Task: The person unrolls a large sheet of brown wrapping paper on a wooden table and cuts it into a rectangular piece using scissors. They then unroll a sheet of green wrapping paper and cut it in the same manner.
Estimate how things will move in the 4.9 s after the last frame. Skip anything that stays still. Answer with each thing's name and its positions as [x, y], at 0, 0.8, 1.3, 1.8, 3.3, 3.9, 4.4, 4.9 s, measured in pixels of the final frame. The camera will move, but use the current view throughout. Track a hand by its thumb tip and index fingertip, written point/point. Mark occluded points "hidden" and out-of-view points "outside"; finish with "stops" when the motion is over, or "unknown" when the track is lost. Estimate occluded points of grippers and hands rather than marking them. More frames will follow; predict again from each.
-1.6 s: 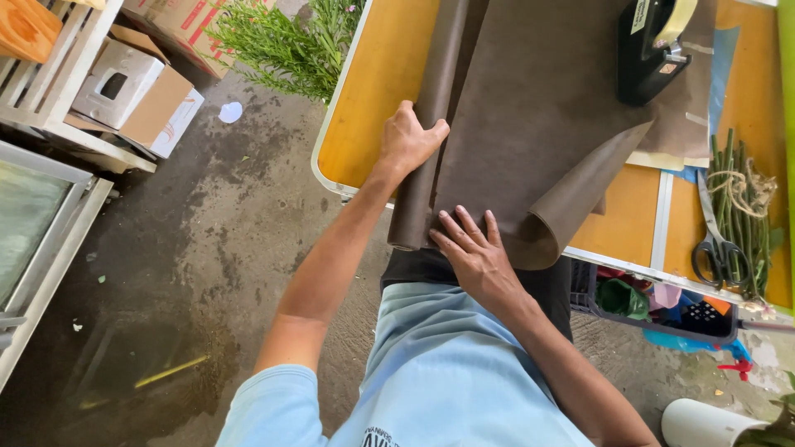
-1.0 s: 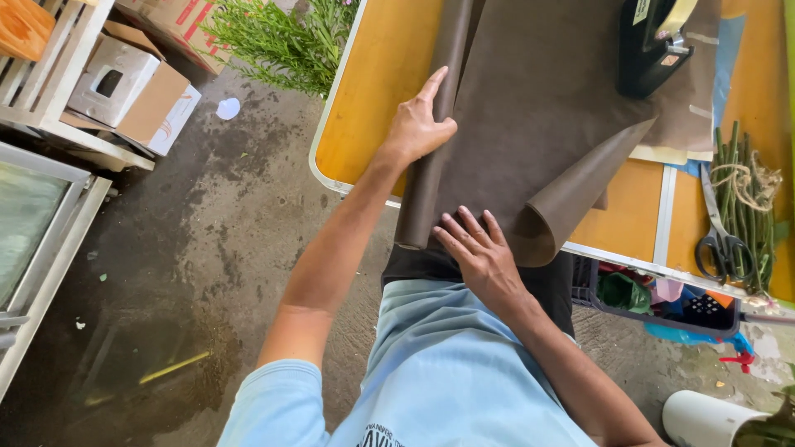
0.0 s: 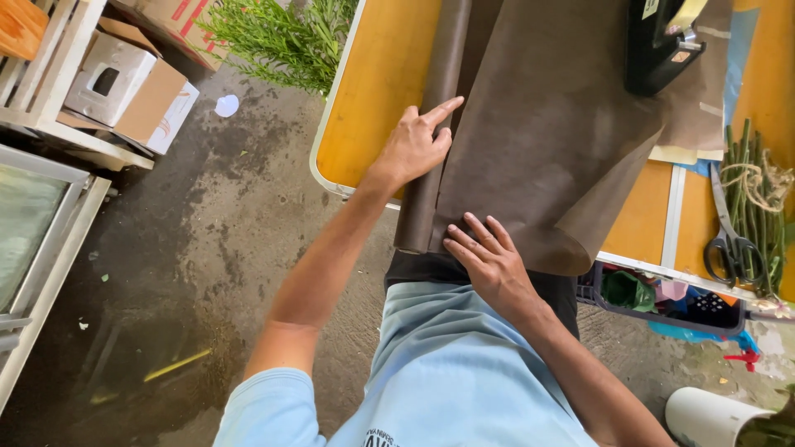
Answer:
brown wrapping paper roll: [441, 93] [439, 84] [433, 97] [435, 111] [432, 113] [431, 111] [428, 121] [424, 124]
brown wrapping paper sheet: [549, 109] [559, 136] stops
black-handled scissors: [727, 230] [723, 228] [766, 233] [481, 314] [429, 283] [433, 250] stops
left hand: [446, 135]/[461, 99] [442, 131]/[453, 86] [438, 132]/[424, 92] [440, 144]/[412, 148] [435, 128]/[414, 138] [435, 131]/[404, 122] [430, 224]/[404, 218] [413, 223]/[410, 230]
right hand: [463, 255]/[447, 241] [722, 255]/[727, 246] [756, 265]/[761, 267] [510, 340]/[458, 351] [416, 307]/[423, 322] [428, 260]/[422, 281] [421, 262]/[414, 280] [417, 261]/[413, 285]

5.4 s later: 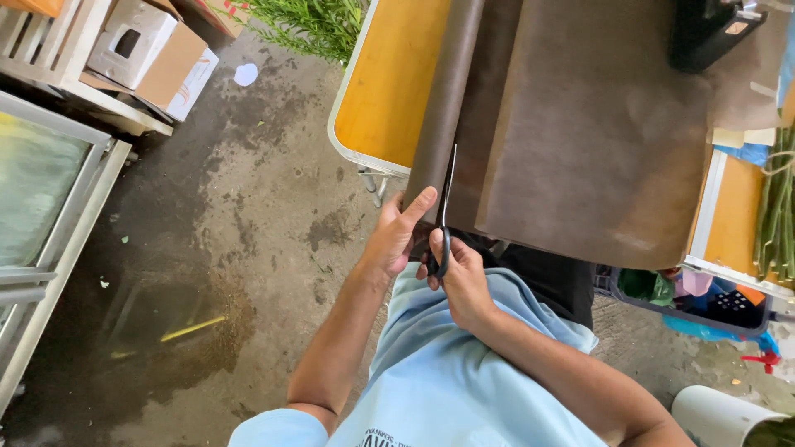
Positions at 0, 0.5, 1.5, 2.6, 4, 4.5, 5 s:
brown wrapping paper roll: [447, 87] [449, 89] [450, 84] [449, 60] [448, 47] stops
black-handled scissors: [443, 223] [447, 222] [450, 204] [458, 165] [462, 122] [470, 93] [474, 63]
left hand: [437, 187]/[428, 202] [439, 187]/[430, 199] [432, 189]/[435, 204] [426, 186]/[437, 193] [426, 182]/[439, 182] [424, 187]/[436, 191] [421, 190]/[435, 191]
right hand: [431, 228]/[424, 253] [436, 227]/[426, 253] [441, 213]/[432, 241] [447, 167]/[447, 198] [451, 121]/[456, 159] [457, 87]/[459, 125] [461, 63]/[464, 98]

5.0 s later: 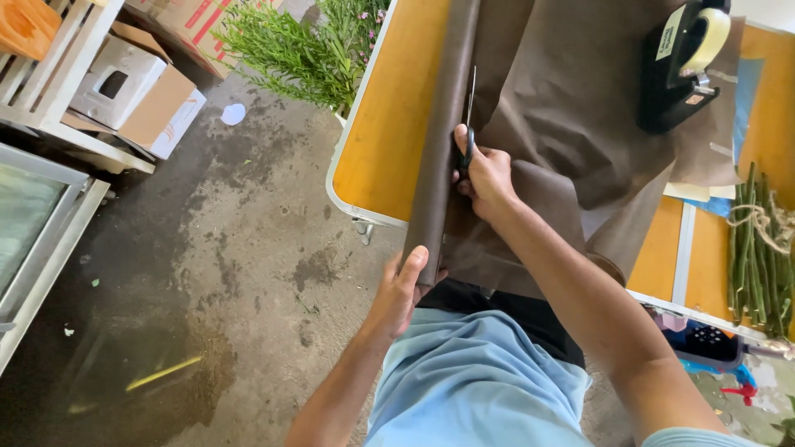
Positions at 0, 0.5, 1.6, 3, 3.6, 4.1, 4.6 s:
brown wrapping paper roll: [442, 119] [445, 115] [442, 111] [441, 108] [442, 97] [440, 102] [442, 104]
black-handled scissors: [468, 127] [471, 112] [475, 69] [478, 27] outside outside outside
left hand: [423, 248]/[435, 247] [422, 249]/[434, 247] [420, 255]/[434, 249] [412, 262]/[428, 258] [406, 256]/[421, 252] [406, 265]/[414, 264] [411, 267]/[411, 252]
right hand: [456, 126]/[459, 157] [458, 113]/[462, 147] [465, 59]/[471, 92] [468, 9]/[477, 49] outside/[481, 7] outside outside

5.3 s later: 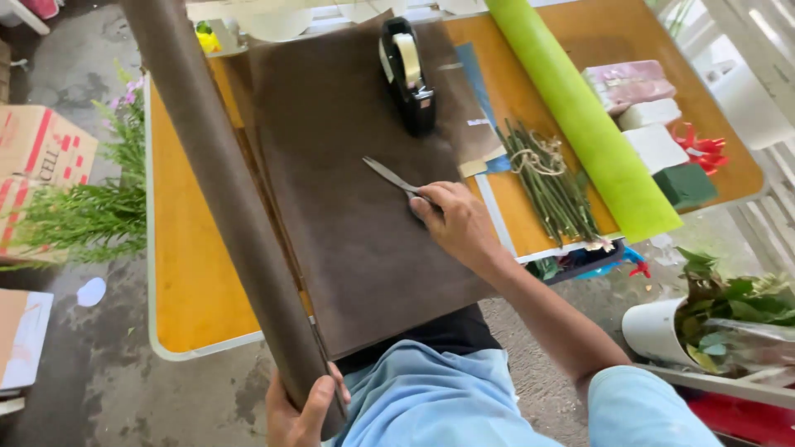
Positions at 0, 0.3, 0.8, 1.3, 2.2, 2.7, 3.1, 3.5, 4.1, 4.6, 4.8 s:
brown wrapping paper roll: [226, 199] [462, 156] [549, 150] [550, 139] [585, 118] [581, 105] [581, 113] stops
green wrapping paper roll: [574, 112] [574, 112] [574, 112] [611, 91] [738, 130] [668, 109] [450, 129] [287, 173] [267, 178] [272, 170] [262, 169]
black tape dispenser: [406, 75] [406, 75] [406, 75] [406, 75] [406, 75] [406, 75] [406, 75] [406, 75] [420, 57] [451, 58] [445, 52]
left hand: [330, 373]/[332, 370] [522, 311]/[505, 305] [615, 229]/[588, 228] [614, 207]/[581, 207] [664, 205]/[602, 163] [621, 162]/[618, 142] [489, 180]/[462, 159] [313, 179]/[304, 174] [277, 159]/[271, 165] [292, 156]/[281, 165] [282, 156]/[272, 166]
right hand: [414, 203]/[419, 195] [472, 204]/[482, 141] [588, 101]/[603, 83] [583, 133]/[606, 77] [709, 210]/[739, 147] [671, 217]/[670, 169] [457, 245]/[483, 173] [403, 104]/[448, 71] [422, 99]/[449, 79] [447, 96]/[476, 82] [441, 92]/[472, 77]

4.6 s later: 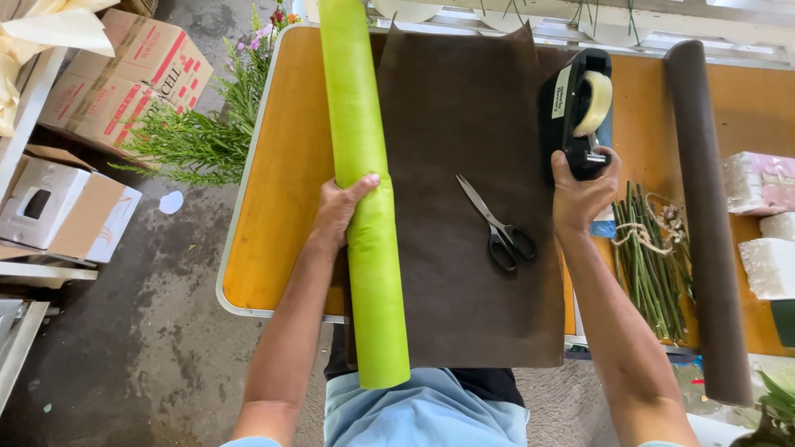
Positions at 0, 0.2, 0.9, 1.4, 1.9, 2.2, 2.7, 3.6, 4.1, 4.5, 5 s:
black-handled scissors: [496, 226] [496, 226] [496, 226] [503, 224] [599, 244] stops
green wrapping paper roll: [364, 184] [355, 181] [317, 194] [376, 212] [418, 220] [413, 214] [413, 221] [395, 245] [382, 160] [402, 226] [398, 209]
black tape dispenser: [578, 114] [575, 108] [538, 112] [538, 112] [538, 112] [538, 112] [544, 113] [556, 118] stops
left hand: [386, 174]/[371, 176] [377, 172]/[363, 174] [327, 185]/[324, 186] [388, 213]/[385, 210] [424, 209]/[421, 204] [421, 208]/[412, 199] [419, 210]/[411, 204] [385, 155]/[407, 133] [406, 199]/[341, 109] [423, 219]/[405, 211] [424, 224]/[405, 153]
right hand: [559, 151]/[596, 146] [555, 147]/[595, 142] [526, 155]/[576, 135] [503, 235]/[505, 228] [562, 222]/[559, 212] [517, 160]/[585, 129] [529, 151]/[571, 133] [414, 263]/[384, 216] outside/[412, 34] [460, 197]/[455, 167] [480, 193]/[478, 176]

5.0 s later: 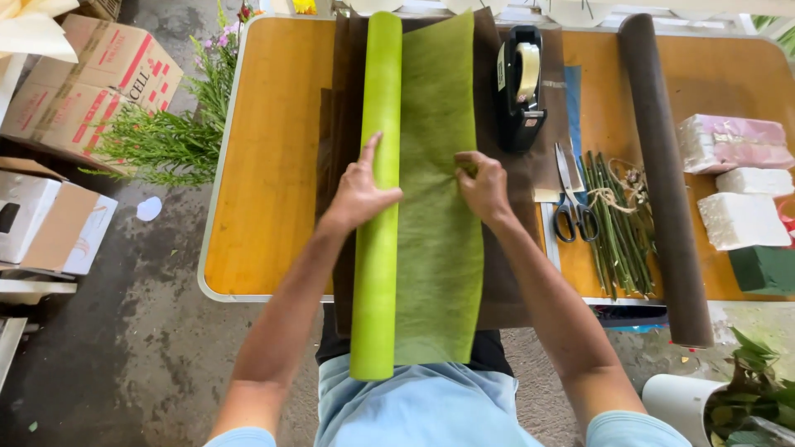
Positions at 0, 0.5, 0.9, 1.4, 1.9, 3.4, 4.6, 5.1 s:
green wrapping paper roll: [379, 189] [333, 178] [315, 175] [310, 165] [315, 168] [312, 169] [327, 169] [327, 174]
black tape dispenser: [520, 87] [520, 87] [520, 87] [521, 76] [534, 74] [509, 104] stops
left hand: [403, 198]/[381, 131] [351, 173]/[327, 116] [340, 162]/[294, 115] [319, 146]/[291, 123] [337, 157]/[301, 130] [324, 156]/[282, 118] [341, 151]/[309, 134] [336, 150]/[311, 153]
right hand: [457, 169]/[454, 154] [472, 157]/[476, 138] [486, 152]/[489, 143] [513, 130]/[534, 130] [527, 105]/[551, 100] [406, 206]/[395, 183] [350, 189]/[344, 168] [355, 326]/[343, 290]

